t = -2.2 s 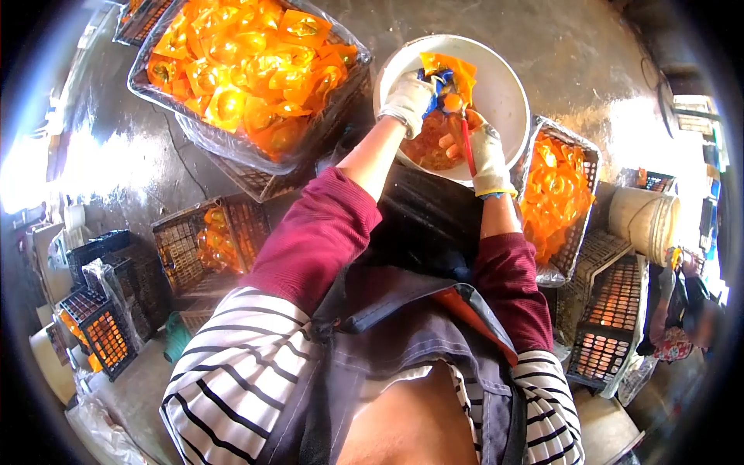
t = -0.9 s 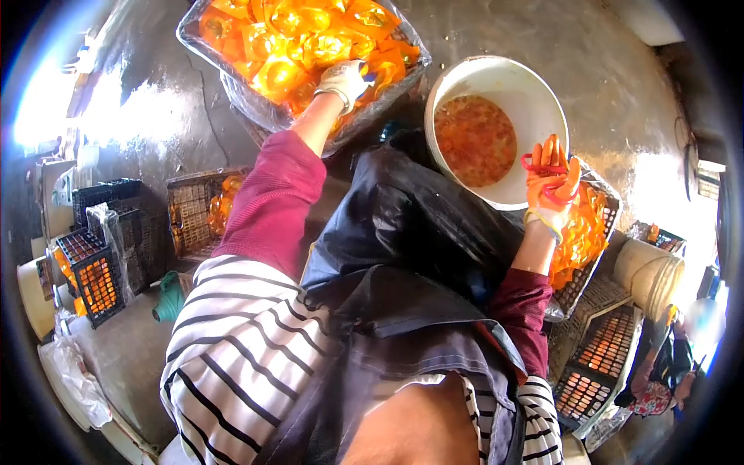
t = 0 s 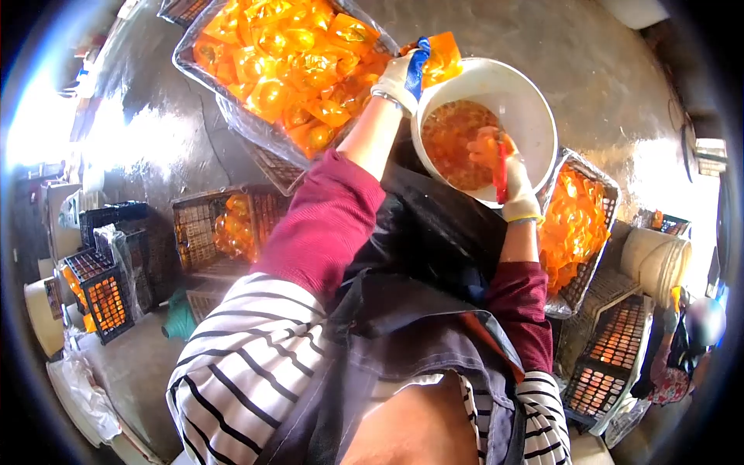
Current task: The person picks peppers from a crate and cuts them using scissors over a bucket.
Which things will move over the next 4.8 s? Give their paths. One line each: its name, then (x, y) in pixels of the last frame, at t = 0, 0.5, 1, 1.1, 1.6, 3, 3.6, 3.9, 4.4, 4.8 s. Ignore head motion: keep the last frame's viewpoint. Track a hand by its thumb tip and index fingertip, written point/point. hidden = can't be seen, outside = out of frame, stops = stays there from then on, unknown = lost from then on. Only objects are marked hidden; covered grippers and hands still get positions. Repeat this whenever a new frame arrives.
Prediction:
red-handled scissors: (501, 163) (492, 151) (491, 151) (490, 157) (487, 154) (564, 185) (545, 175) (540, 169) (509, 159) (512, 150)
orange pepper piece: (437, 60) (483, 96) (487, 102) (490, 114) (485, 112) hidden hidden hidden hidden hidden
orange pepper piece: hidden hidden hidden hidden hidden hidden hidden (373, 75) (454, 99) (482, 104)
left hand: (433, 48)/(428, 51) (471, 72)/(480, 76) (460, 112)/(459, 109) (463, 112)/(458, 110) (462, 85)/(462, 86) (382, 89)/(365, 73) (374, 76)/(365, 82) (379, 85)/(371, 83) (452, 72)/(464, 73) (480, 98)/(477, 97)
right hand: (497, 139)/(487, 131) (484, 145)/(480, 140) (483, 144)/(486, 135) (483, 144)/(485, 136) (475, 151)/(474, 144) (592, 184)/(578, 159) (575, 158)/(555, 138) (563, 149)/(542, 134) (521, 136)/(507, 128) (504, 136)/(504, 129)

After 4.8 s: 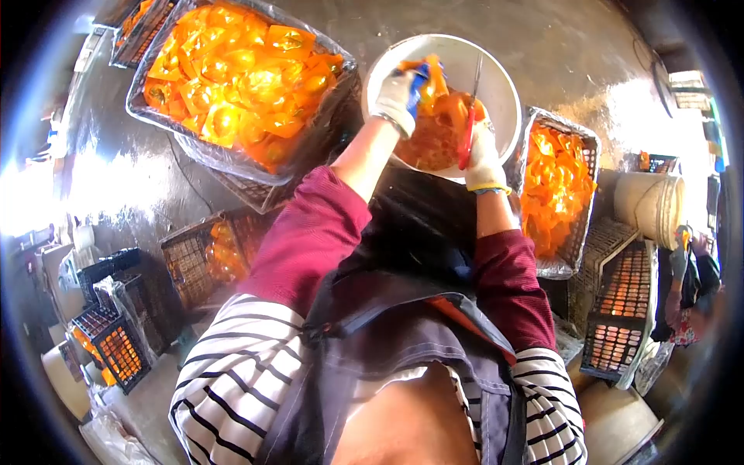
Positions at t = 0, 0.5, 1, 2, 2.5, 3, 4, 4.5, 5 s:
red-handled scissors: (470, 121) (437, 129) (448, 126) (453, 128) (468, 119) (539, 145) (467, 137) (449, 131) (440, 138)
orange pepper piece: (429, 81) (413, 70) (422, 69) (425, 78) (442, 67) hidden hidden hidden hidden
orange pepper piece: hidden hidden hidden hidden hidden hidden (369, 62) (418, 84) (421, 94)
left hand: (426, 75)/(423, 75) (392, 50)/(408, 47) (420, 65)/(425, 65) (425, 72)/(427, 76) (422, 87)/(415, 75) (255, 125)/(230, 104) (364, 49)/(359, 64) (403, 53)/(419, 54) (420, 96)/(418, 97)
right hand: (458, 108)/(458, 101) (422, 121)/(420, 116) (434, 117)/(430, 118) (439, 115)/(434, 117) (465, 113)/(457, 102) (563, 133)/(535, 107) (458, 115)/(450, 110) (431, 124)/(430, 127) (423, 135)/(436, 136)

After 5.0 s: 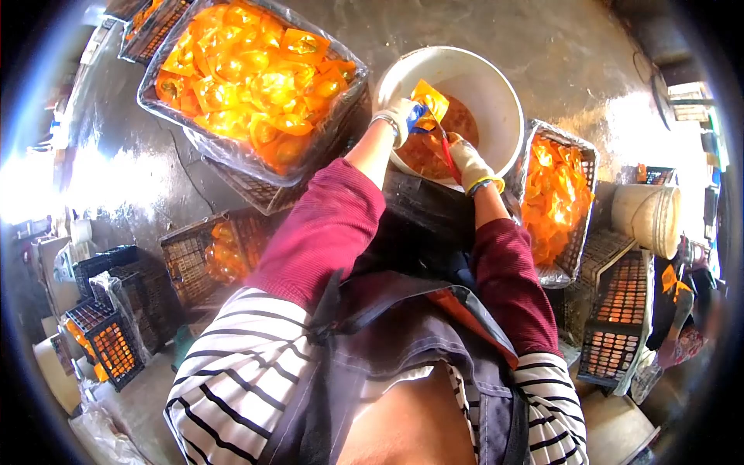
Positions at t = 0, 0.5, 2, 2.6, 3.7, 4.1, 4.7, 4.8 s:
red-handled scissors: (446, 146) (446, 142) (459, 133) (453, 137) (506, 143) (500, 143) (496, 142) (494, 141)
left hand: (428, 105)/(426, 107) (420, 114)/(414, 115) (414, 80)/(417, 77) (428, 90)/(422, 91) (308, 159)/(285, 130) (299, 155)/(290, 143) (307, 157)/(289, 145) (301, 153)/(293, 138)
right hand: (430, 143)/(442, 144) (435, 141)/(439, 138) (448, 122)/(441, 126) (441, 133)/(446, 125) (537, 132)/(505, 108) (527, 121)/(503, 109) (514, 117)/(492, 108) (513, 118)/(490, 108)

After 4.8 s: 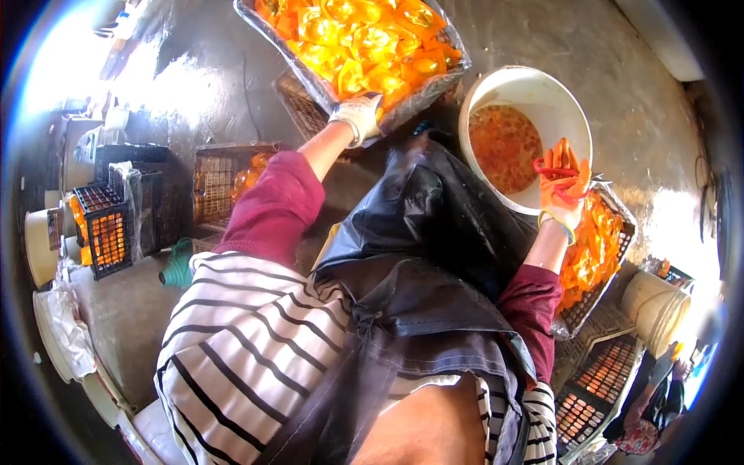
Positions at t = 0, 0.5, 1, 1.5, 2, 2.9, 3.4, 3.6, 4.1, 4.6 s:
red-handled scissors: (564, 178) (557, 174) (544, 163) (528, 156) (525, 157) (528, 159) (529, 165) (529, 170) (588, 191) (586, 189)
orange pepper piece: (374, 106) (330, 86) (511, 74) (526, 93) (525, 102) (525, 111) (534, 116) (535, 117) (621, 198) hidden
left hand: (381, 114)/(377, 97) (304, 72)/(328, 59) (502, 63)/(511, 57) (521, 83)/(530, 86) (530, 103)/(530, 101) (527, 104)/(525, 105) (539, 126)/(533, 116) (530, 111)/(521, 88) (402, 83)/(366, 59) (391, 57)/(403, 55)
right hand: (588, 164)/(571, 147) (579, 154)/(560, 142) (555, 155)/(539, 142) (515, 143)/(513, 143) (517, 149)/(517, 147) (516, 143)/(512, 143) (527, 142)/(514, 142) (532, 143)/(511, 140) (613, 186)/(603, 165) (611, 177)/(598, 159)

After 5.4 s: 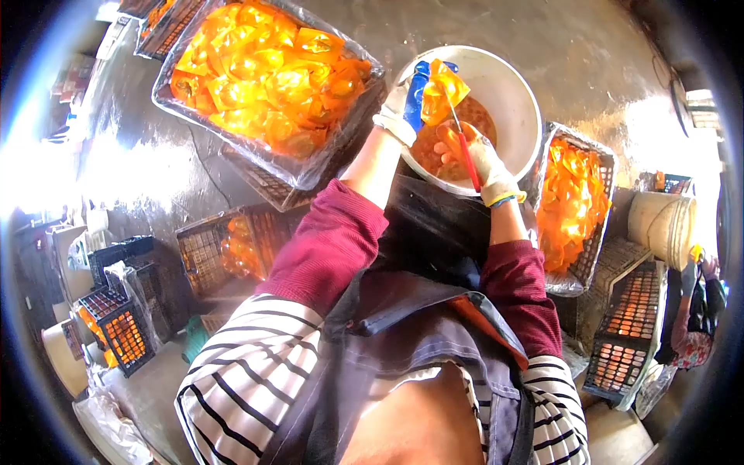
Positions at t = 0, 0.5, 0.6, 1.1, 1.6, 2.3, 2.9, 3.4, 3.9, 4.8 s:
red-handled scissors: (463, 141) (466, 136) (463, 136) (457, 148) (461, 140) (521, 143) (534, 148) (523, 137) (456, 141) (464, 138)
orange pepper piece: (443, 92) (454, 89) (450, 89) (447, 109) (447, 93) (579, 103) hidden hidden hidden hidden
orange pepper piece: hidden hidden hidden hidden hidden hidden (345, 82) (393, 81) (421, 65) (448, 83)
left hand: (429, 69)/(446, 67) (430, 101)/(430, 93) (430, 103)/(430, 96) (412, 101)/(407, 99) (436, 84)/(441, 89) (363, 74)/(353, 60) (349, 85)/(351, 88) (406, 87)/(391, 74) (416, 51)/(428, 45) (452, 94)/(450, 93)
right hand: (448, 131)/(443, 128) (452, 130)/(452, 127) (453, 129)/(451, 128) (454, 133)/(453, 131) (451, 131)/(448, 131) (539, 117)/(524, 107) (561, 129)/(538, 108) (535, 116)/(515, 106) (438, 137)/(437, 128) (451, 128)/(451, 128)

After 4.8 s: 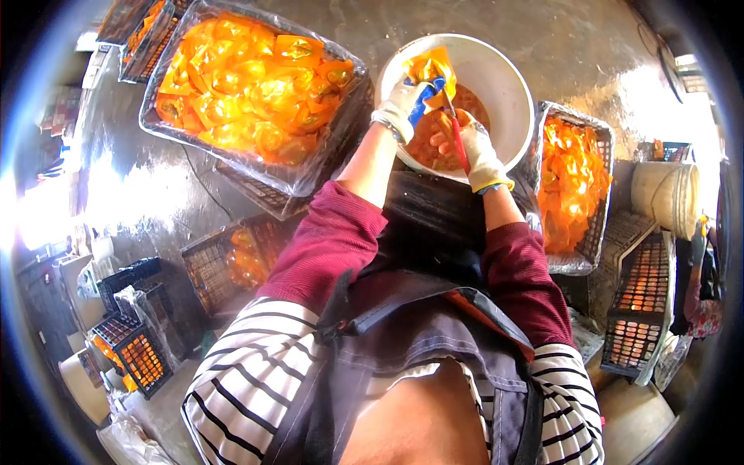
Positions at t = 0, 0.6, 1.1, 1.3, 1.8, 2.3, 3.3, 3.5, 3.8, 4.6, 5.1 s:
red-handled scissors: (455, 128) (457, 125) (462, 132) (459, 137) (529, 130) (571, 133) (522, 125) (516, 122) (510, 117) (458, 123) (464, 123)
orange pepper piece: (432, 73) (432, 81) (443, 77) (440, 75) (559, 102) hidden hidden hidden hidden hidden hidden
orange pepper piece: hidden hidden hidden hidden hidden hidden (275, 82) (298, 76) (383, 72) (416, 74) (443, 74)
left hand: (438, 85)/(435, 83) (436, 90)/(423, 82) (443, 82)/(443, 73) (461, 96)/(451, 79) (268, 82)/(253, 56) (307, 112)/(282, 86) (275, 77)/(290, 66) (278, 70)/(289, 61) (392, 80)/(372, 61) (401, 44)/(421, 55) (429, 85)/(432, 86)
right hand: (440, 119)/(441, 118) (439, 117)/(436, 122) (451, 108)/(439, 109) (453, 120)/(441, 121) (550, 107)/(523, 81) (598, 116)/(577, 92) (544, 95)/(518, 83) (533, 97)/(509, 87) (521, 92)/(500, 85) (439, 117)/(439, 118) (452, 123)/(456, 121)

